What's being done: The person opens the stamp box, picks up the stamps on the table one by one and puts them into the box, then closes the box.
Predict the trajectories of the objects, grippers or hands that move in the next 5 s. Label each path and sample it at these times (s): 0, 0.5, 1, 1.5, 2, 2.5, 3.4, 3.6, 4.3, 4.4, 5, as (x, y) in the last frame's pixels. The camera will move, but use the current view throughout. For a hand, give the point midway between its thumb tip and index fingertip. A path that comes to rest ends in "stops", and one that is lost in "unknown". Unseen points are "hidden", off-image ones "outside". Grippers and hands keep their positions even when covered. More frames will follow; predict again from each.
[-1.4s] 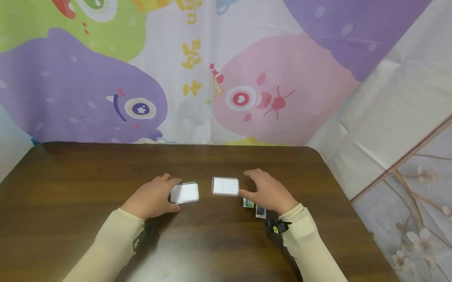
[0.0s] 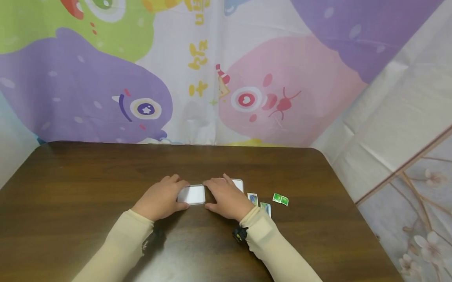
clear plastic box lid: (191, 193) (192, 195) (192, 194) (192, 194) (192, 193) (190, 189) (155, 179) stops

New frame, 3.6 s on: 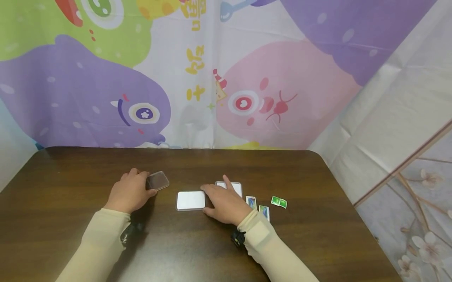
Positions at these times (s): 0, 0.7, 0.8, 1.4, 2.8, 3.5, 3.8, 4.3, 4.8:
white stamp box base: (191, 201) (191, 201) (191, 201) (191, 201) (199, 210) stops
left hand: (154, 183) (161, 180) (175, 182) (184, 198) (188, 209) stops
right hand: (201, 195) (201, 195) (201, 196) (202, 195) (246, 197) stops

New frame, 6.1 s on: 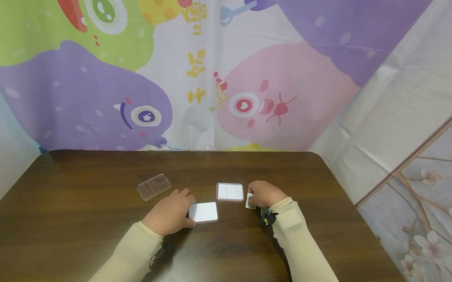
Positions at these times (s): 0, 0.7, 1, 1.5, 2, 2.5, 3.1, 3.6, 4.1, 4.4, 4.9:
blue-green landscape stamp: (251, 201) (251, 194) (251, 184) (249, 174) (247, 177) (247, 178) stops
right hand: (247, 199) (249, 191) (247, 180) (246, 169) (244, 172) (244, 173) stops

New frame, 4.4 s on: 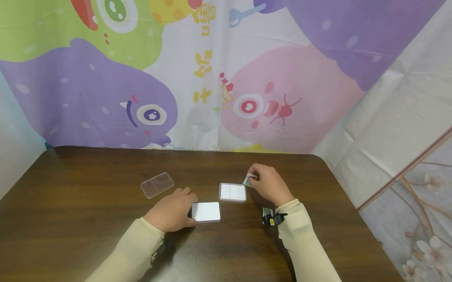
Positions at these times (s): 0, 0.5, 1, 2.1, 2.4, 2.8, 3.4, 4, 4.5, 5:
blue-green landscape stamp: (249, 180) (248, 181) (245, 182) (218, 195) (203, 204) (200, 209) stops
right hand: (246, 176) (245, 176) (241, 178) (218, 191) (203, 199) (196, 204) (195, 205) (195, 204) (196, 202) (203, 199)

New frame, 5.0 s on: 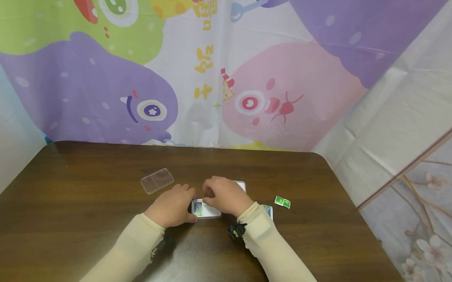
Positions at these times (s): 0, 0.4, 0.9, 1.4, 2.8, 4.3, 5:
right hand: (202, 196) (201, 204) (197, 204) (198, 205) (211, 191) (249, 191) (262, 208)

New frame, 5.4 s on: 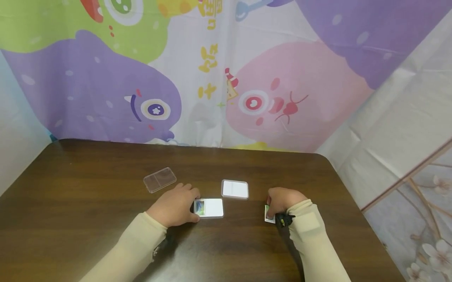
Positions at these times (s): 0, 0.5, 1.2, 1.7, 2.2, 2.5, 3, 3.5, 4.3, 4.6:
blue-green landscape stamp: (270, 214) (269, 214) (268, 212) (266, 209) (266, 206) (266, 203) (264, 198) (260, 190) (258, 194) (259, 194)
right hand: (265, 209) (265, 209) (263, 207) (262, 203) (261, 201) (261, 200) (260, 194) (254, 188) (253, 192) (253, 192)

